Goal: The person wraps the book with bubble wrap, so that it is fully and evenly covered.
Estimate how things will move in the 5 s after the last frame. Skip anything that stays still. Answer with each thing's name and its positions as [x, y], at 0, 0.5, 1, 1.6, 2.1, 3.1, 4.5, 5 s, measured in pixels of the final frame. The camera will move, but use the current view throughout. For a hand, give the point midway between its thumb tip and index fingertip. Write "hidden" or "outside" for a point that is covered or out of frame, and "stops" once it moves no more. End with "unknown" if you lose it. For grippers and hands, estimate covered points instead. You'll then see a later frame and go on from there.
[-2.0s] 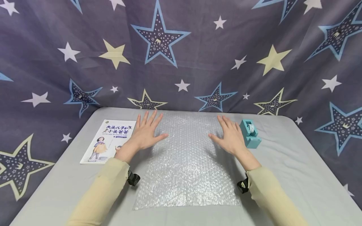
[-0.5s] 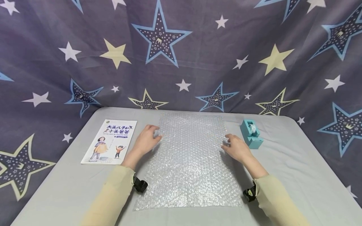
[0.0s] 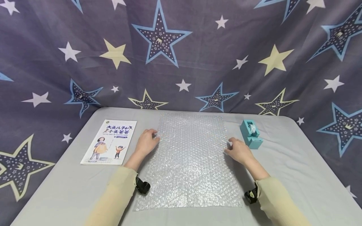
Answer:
left hand: [154, 135] [154, 137] [154, 138] [154, 137] [153, 139] [150, 140] [147, 145] [147, 149]

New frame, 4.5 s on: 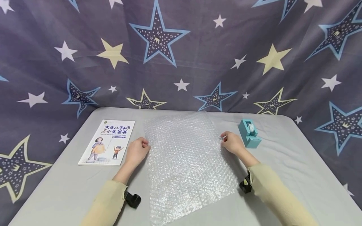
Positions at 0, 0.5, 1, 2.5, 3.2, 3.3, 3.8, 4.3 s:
left hand: [145, 145] [145, 149] [143, 152] [145, 165] [146, 167] stops

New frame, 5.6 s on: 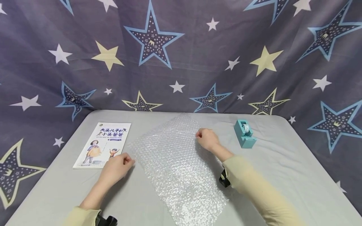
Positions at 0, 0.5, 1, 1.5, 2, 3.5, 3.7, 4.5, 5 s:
left hand: [130, 162] [119, 158] [110, 155] [100, 157] [91, 155] [83, 154] [82, 154] [82, 154] [78, 154]
right hand: [193, 137] [178, 142] [166, 147] [156, 151] [144, 157] [121, 160] stops

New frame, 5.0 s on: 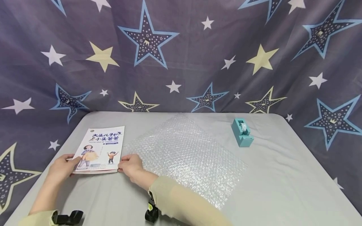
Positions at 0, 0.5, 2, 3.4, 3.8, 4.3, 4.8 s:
white children's book: [100, 149] [100, 148] [104, 141] [136, 139] [149, 139] [161, 138] [173, 139]
left hand: [74, 156] [72, 154] [79, 152] [115, 150] [127, 150] [139, 148] [151, 149]
right hand: [116, 162] [116, 163] [123, 150] [155, 148] [166, 149] [177, 149] [188, 150]

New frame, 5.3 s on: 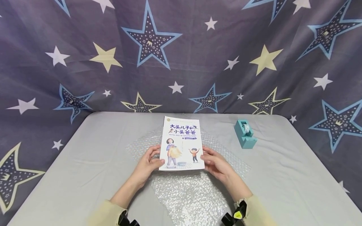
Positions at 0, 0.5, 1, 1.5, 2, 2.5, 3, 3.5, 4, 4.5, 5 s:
white children's book: [182, 143] [186, 147] [188, 153] [187, 154] stops
left hand: [160, 153] [165, 158] [167, 163] [166, 164] [166, 164] [166, 163] [165, 163] [164, 165] [163, 162] [164, 149] [161, 134]
right hand: [197, 152] [201, 154] [202, 158] [201, 160] [201, 160] [201, 160] [200, 160] [199, 161] [201, 157] [200, 146] [197, 137]

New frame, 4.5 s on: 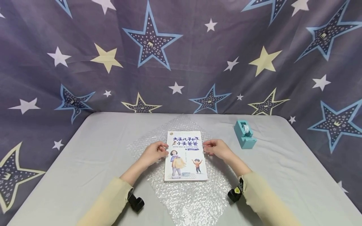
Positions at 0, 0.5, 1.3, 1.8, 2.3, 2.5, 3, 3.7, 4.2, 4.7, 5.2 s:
left hand: [164, 149] [161, 135] [163, 127] [163, 127] [165, 127] [165, 127] [163, 125] [165, 124] [166, 126] [170, 126] [174, 128]
right hand: [200, 147] [197, 137] [194, 128] [194, 128] [195, 128] [195, 128] [196, 126] [195, 125] [195, 129] [193, 129] [192, 129]

